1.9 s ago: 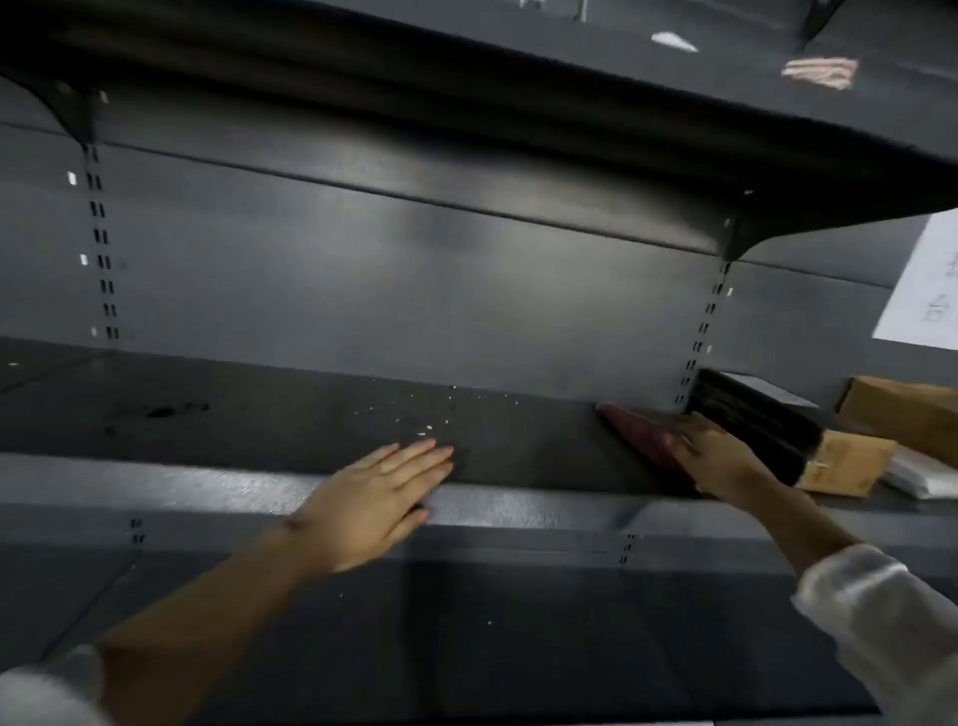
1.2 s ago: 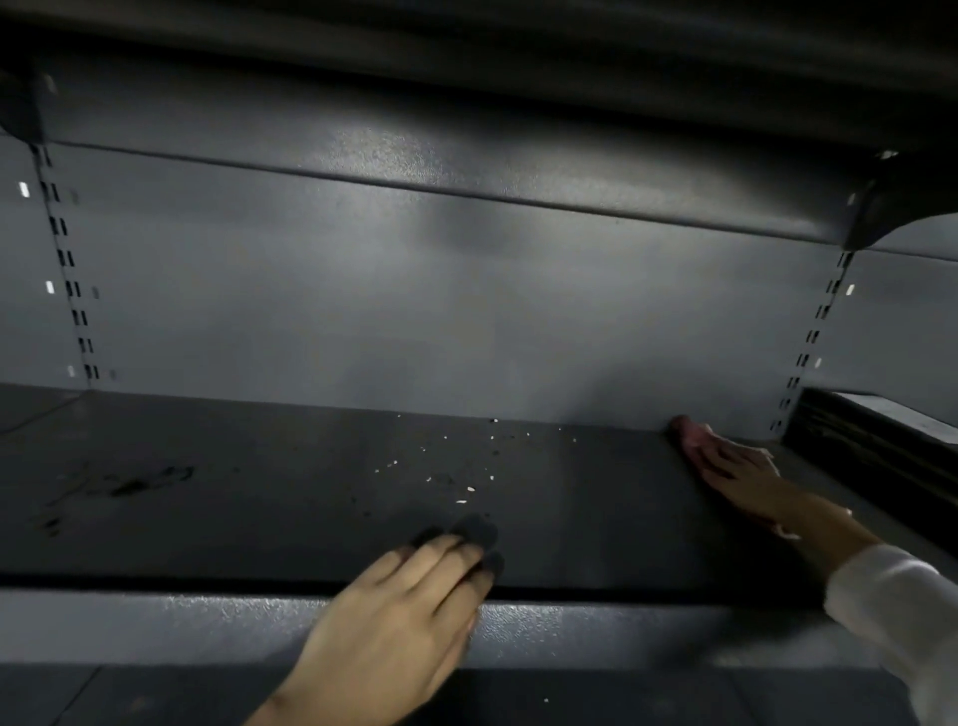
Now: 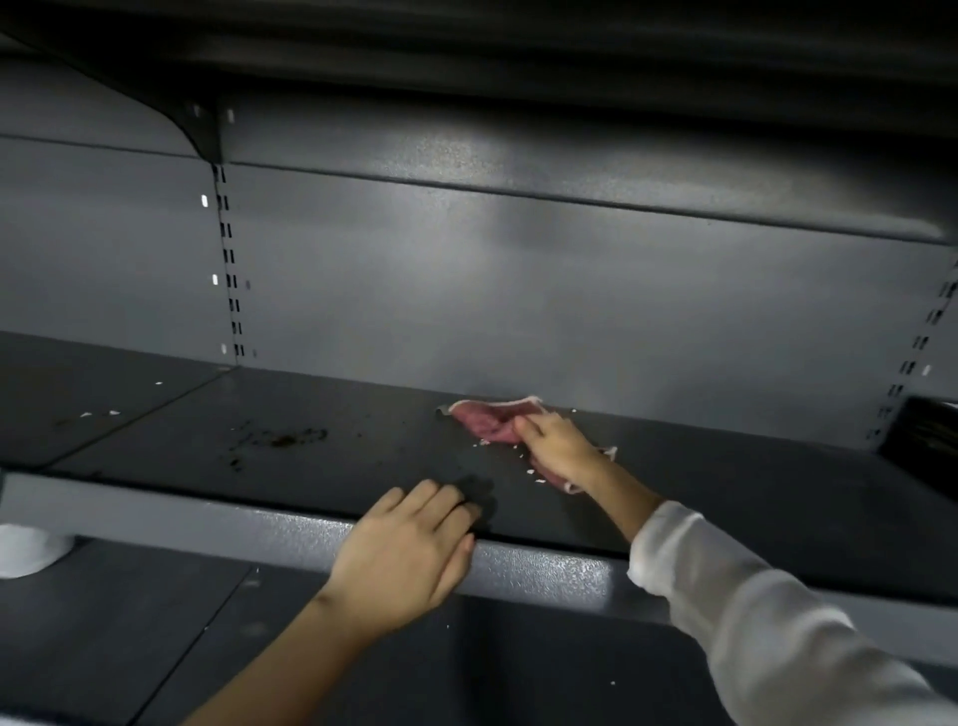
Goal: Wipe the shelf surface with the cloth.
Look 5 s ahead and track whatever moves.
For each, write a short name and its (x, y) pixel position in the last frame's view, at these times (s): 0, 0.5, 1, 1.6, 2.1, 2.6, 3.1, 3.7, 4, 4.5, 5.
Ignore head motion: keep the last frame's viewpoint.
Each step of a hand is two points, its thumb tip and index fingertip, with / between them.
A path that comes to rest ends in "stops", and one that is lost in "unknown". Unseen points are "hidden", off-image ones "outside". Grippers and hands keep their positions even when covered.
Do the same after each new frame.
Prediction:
pink cloth with white trim: (501, 422) (651, 459) (427, 420) (616, 406) (444, 415) (570, 448) (428, 432) (518, 451) (343, 438) (536, 414) (343, 407)
pile of crumbs and dirt: (524, 463) (475, 467) (354, 437) (380, 436) (380, 436) (380, 436) (353, 433) (333, 434) (289, 438) (316, 441) (316, 441)
left hand: (468, 539)/(463, 523) (272, 496)/(281, 489) (255, 512)/(276, 492) (258, 475)/(281, 476) (247, 470)/(274, 475) (245, 470)/(274, 475) (254, 493)/(269, 477) (220, 491)/(236, 480) (220, 489)/(237, 477) (197, 481)/(213, 465) (180, 474)/(194, 467)
right hand: (519, 418)/(514, 428) (692, 465)/(693, 476) (439, 421)/(446, 434) (609, 400)/(618, 417) (426, 413)/(430, 405) (553, 433)/(568, 420) (433, 422)/(412, 401) (507, 456)/(508, 426) (341, 436)/(338, 409) (534, 413)/(525, 420) (346, 404)/(333, 399)

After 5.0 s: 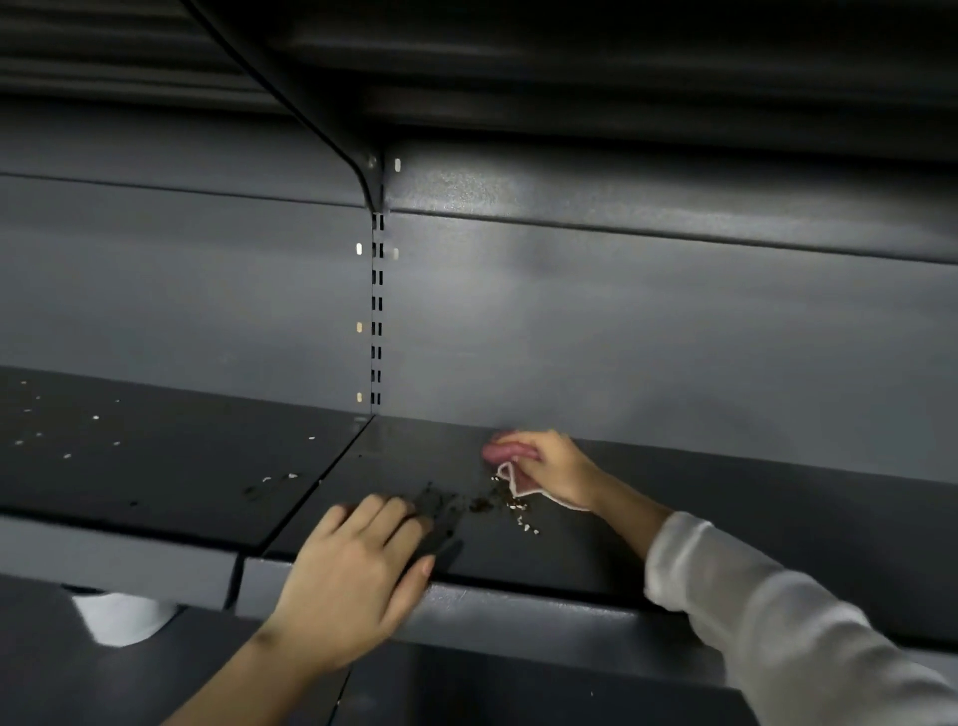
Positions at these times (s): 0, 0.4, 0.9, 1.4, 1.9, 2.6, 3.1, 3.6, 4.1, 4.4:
pink cloth with white trim: (515, 463) (636, 500) (437, 465) (268, 471) (538, 444) (512, 460) (180, 459) (239, 500) (274, 430) (258, 428)
pile of crumbs and dirt: (500, 503) (500, 503) (436, 487) (386, 485) (351, 483) stops
left hand: (424, 556)/(414, 542) (215, 523)/(219, 535) (209, 549)/(208, 549) (185, 529)/(179, 540) (156, 500)/(154, 515) (102, 489)/(111, 516) (85, 509)/(76, 531) outside outside outside
right hand: (521, 460)/(500, 453) (639, 502)/(630, 475) (450, 461)/(426, 443) (276, 459)/(279, 441) (537, 449)/(536, 440) (507, 458)/(504, 434) (185, 446)/(182, 438) (229, 486)/(267, 465) (270, 412)/(271, 400) (239, 427)/(266, 412)

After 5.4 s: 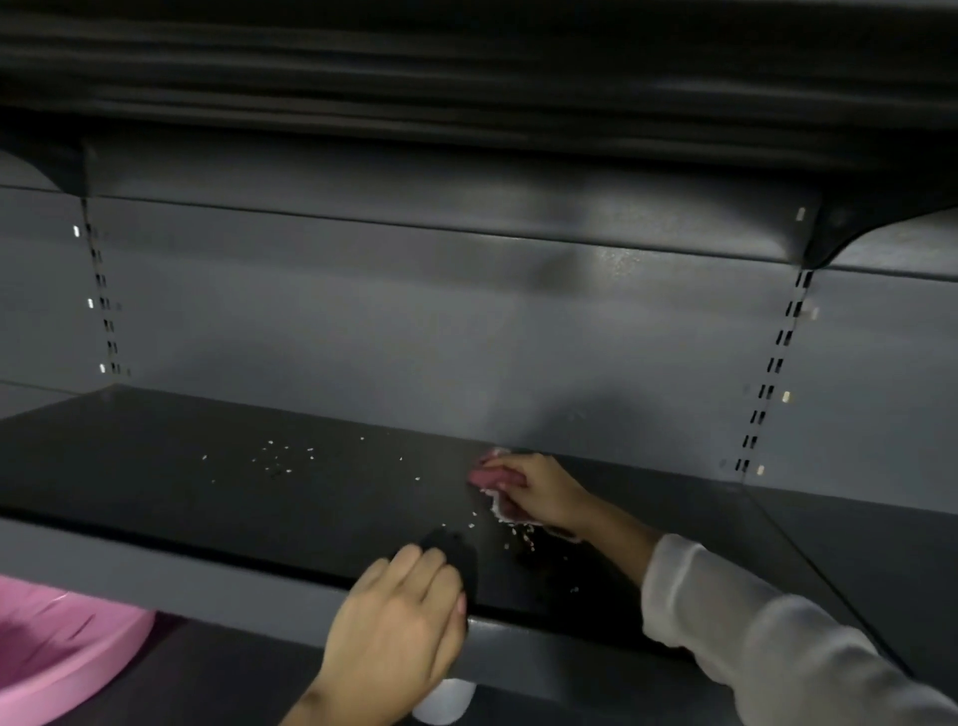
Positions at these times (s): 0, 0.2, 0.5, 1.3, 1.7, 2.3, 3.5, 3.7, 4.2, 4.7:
pink cloth with white trim: (500, 485) (568, 487) (741, 578) (669, 560) (372, 501) (545, 478) (330, 467) (445, 532) (226, 469) (402, 444)
pile of crumbs and dirt: (521, 534) (520, 554) (520, 554) (520, 554) (520, 554) (520, 554) (244, 492) (242, 491) (124, 471) (110, 458)
left hand: (454, 588)/(435, 605) (432, 590)/(411, 608) (395, 574)/(375, 597) (360, 558)/(342, 584) (352, 564)/(340, 584) (204, 547)/(204, 555) (170, 552)/(195, 540) (137, 542)/(164, 530) (62, 531)/(99, 518) (20, 495)/(82, 518)
right hand: (498, 483)/(482, 469) (574, 487)/(539, 466) (737, 582)/(726, 574) (661, 538)/(640, 522) (368, 516)/(360, 503) (534, 486)/(541, 481) (322, 456)/(317, 436) (444, 507)/(420, 504) (227, 461)/(238, 434) (390, 456)/(388, 454)

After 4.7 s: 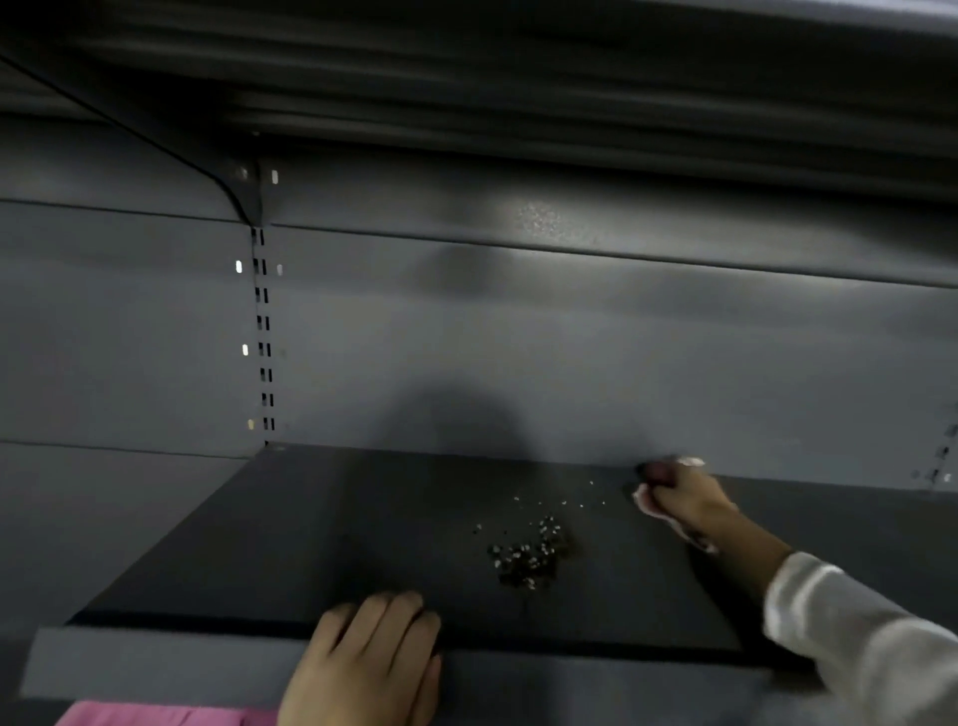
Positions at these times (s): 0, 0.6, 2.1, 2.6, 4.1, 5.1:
pink cloth with white trim: (659, 488) (676, 488) (485, 553) (517, 551) (368, 493) (474, 531)
pile of crumbs and dirt: (528, 557) (528, 557) (425, 565) (298, 586) stops
left hand: (444, 620)/(426, 627) (443, 619)/(426, 613) (285, 636)/(287, 633) (238, 625)/(239, 630) (213, 612)/(220, 622) (187, 608)/(193, 616)
right hand: (647, 502)/(643, 500) (683, 481)/(652, 462) (498, 553)/(474, 522) (514, 551)/(502, 529) (373, 483)/(346, 475) (481, 503)/(447, 476)

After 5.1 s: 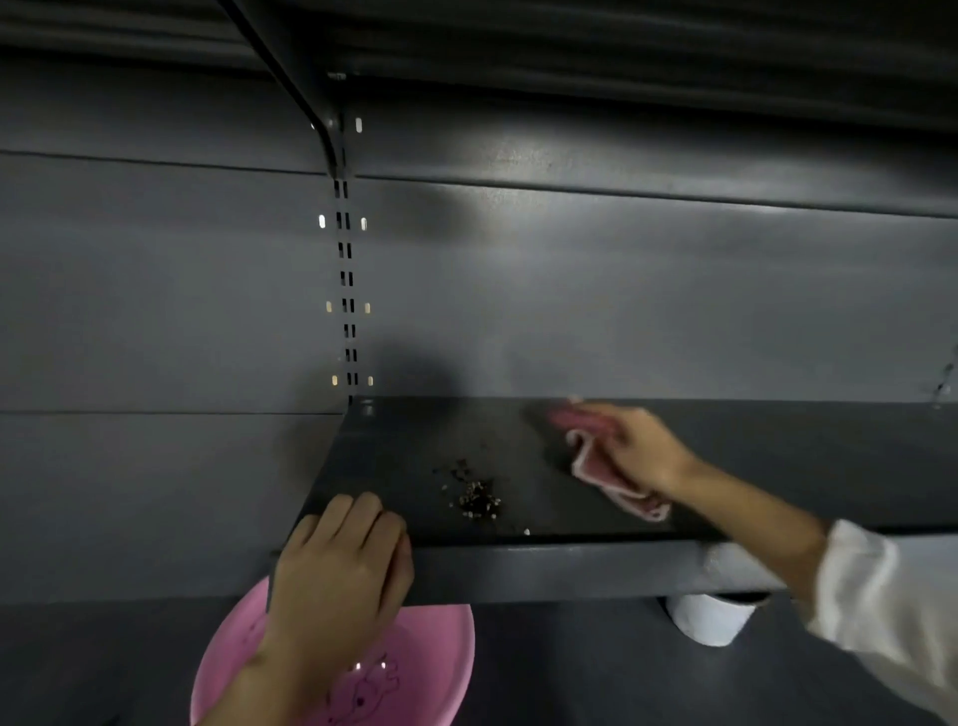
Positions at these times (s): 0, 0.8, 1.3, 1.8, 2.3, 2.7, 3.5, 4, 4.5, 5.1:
pink cloth with white trim: (596, 455) (598, 428) (474, 447) (415, 447) (620, 453) (530, 485) (540, 428) (596, 436) (436, 494) (454, 487)
pile of crumbs and dirt: (474, 498) (474, 498) (474, 498) (474, 498) (474, 498) (459, 528) (401, 527) stops
left hand: (395, 529)/(385, 540) (375, 533)/(365, 547) (374, 536)/(367, 555) (374, 541)/(366, 556) (330, 532)/(327, 551) (331, 544)/(332, 562) (337, 540)/(334, 555) (341, 534)/(336, 551) (334, 536)/(333, 558) (333, 541)/(335, 562)
right hand: (601, 430)/(562, 410) (610, 418)/(575, 404) (493, 446)/(451, 441) (433, 444)/(390, 436) (619, 443)/(578, 425) (558, 498)/(512, 466) (557, 430)/(527, 439) (591, 428)/(554, 401) (472, 502)/(419, 469) (476, 484)/(429, 469)

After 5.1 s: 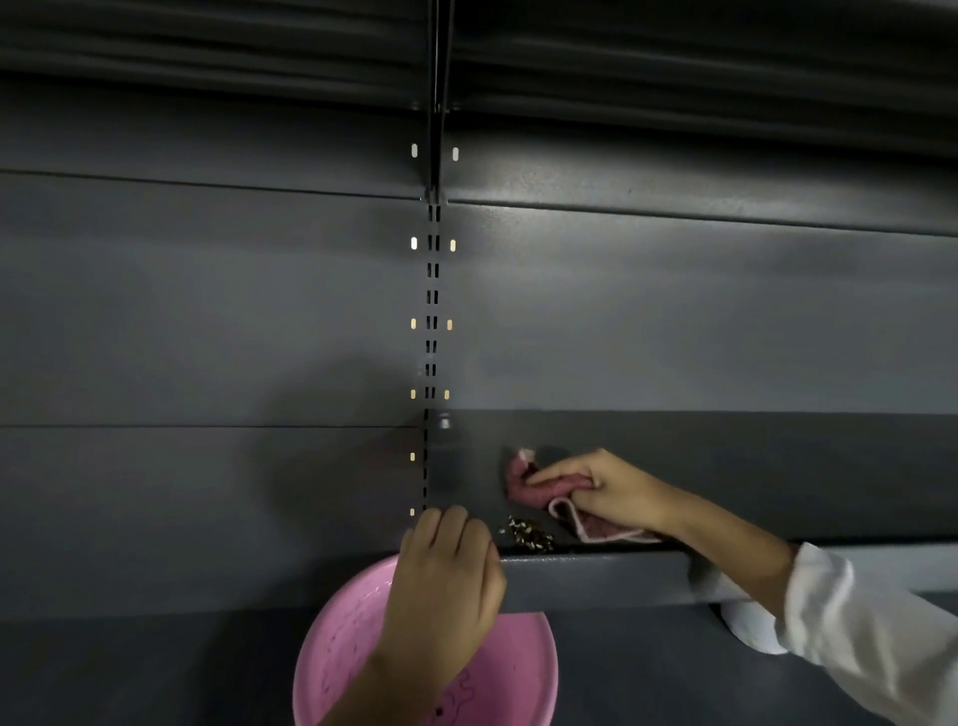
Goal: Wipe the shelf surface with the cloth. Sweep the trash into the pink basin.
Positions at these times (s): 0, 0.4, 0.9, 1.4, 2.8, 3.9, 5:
pink cloth with white trim: (557, 497) (663, 468) (573, 456) (531, 486) (587, 492) (473, 504) (486, 504)
pink plastic basin: (431, 662) (431, 662) (431, 662) (431, 662) (403, 659) (417, 646) (455, 659)
pile of crumbs and dirt: (527, 534) (527, 534) (527, 534) (527, 534) (527, 534) (473, 539) (405, 716)
left hand: (478, 547)/(474, 568) (481, 544)/(476, 568) (478, 545)/(476, 571) (478, 547)/(474, 569) (283, 675)/(285, 676) (266, 625)/(285, 610) (306, 626)/(320, 606)
right hand: (578, 493)/(530, 479) (684, 473)/(645, 452) (576, 446)/(545, 433) (538, 477)/(496, 467) (611, 496)/(567, 475) (488, 514)/(468, 481) (493, 508)/(487, 486)

